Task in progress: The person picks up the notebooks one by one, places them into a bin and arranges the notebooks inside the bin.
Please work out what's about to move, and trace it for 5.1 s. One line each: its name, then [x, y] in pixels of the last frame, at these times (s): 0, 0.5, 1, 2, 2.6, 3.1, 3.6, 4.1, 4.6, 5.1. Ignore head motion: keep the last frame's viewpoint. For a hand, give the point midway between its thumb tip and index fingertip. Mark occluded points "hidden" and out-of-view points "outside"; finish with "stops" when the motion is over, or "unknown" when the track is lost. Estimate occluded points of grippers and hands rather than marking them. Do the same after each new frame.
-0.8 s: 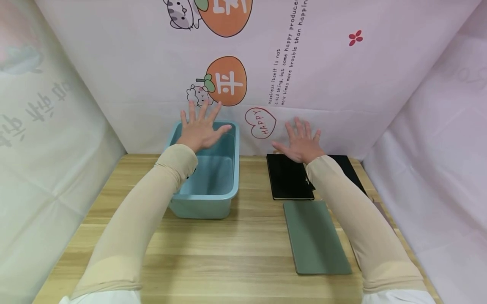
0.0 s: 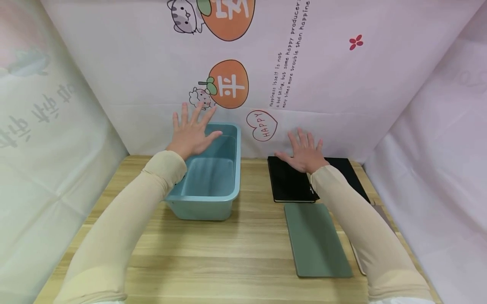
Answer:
right hand: [288, 142] [289, 146] [291, 150] [295, 156] [295, 162] [297, 166] [299, 170] [299, 176] [299, 180] [300, 184]

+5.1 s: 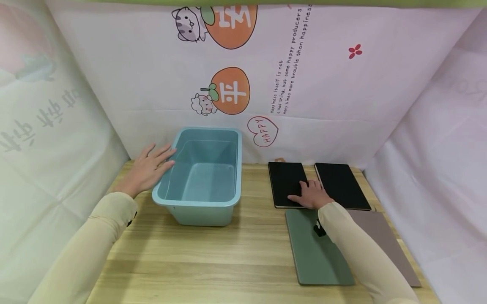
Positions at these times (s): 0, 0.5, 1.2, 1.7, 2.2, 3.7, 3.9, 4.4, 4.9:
right hand: [300, 189] [300, 189] [303, 190] [305, 191] [306, 185] [309, 173] stops

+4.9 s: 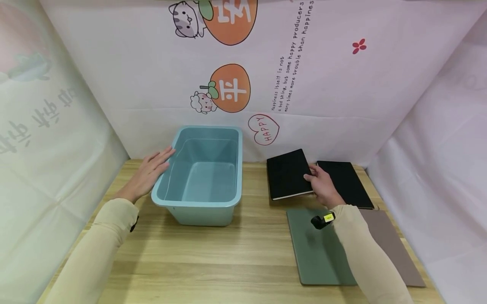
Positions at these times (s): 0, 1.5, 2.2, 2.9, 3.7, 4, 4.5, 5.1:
black notebook: [290, 174] [286, 156] [279, 144] [263, 137] [245, 134] [237, 133] [230, 136] [222, 136]
right hand: [313, 169] [312, 149] [307, 139] [291, 131] [270, 125] [262, 123] [254, 128] [245, 129]

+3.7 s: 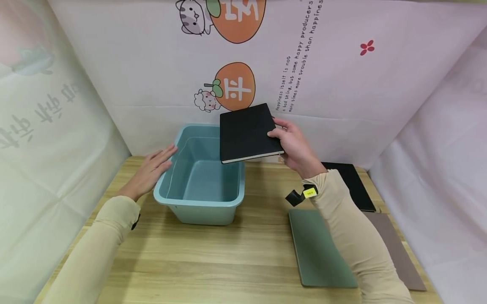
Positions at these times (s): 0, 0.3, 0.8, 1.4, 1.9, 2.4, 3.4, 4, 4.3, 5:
black notebook: [250, 133] [242, 133] [234, 136] [227, 135] [221, 137] [215, 137] [206, 145] [205, 147] [204, 151] [201, 161]
right hand: [276, 125] [267, 122] [259, 128] [250, 129] [243, 131] [242, 131] [234, 138] [232, 140] [231, 142] [224, 149]

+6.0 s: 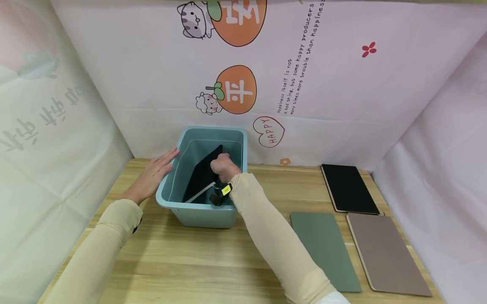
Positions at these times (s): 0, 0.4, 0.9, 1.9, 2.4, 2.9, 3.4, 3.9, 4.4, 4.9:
black notebook: [202, 176] [208, 182] [212, 183] stops
right hand: [224, 160] [215, 162] [212, 152] unknown

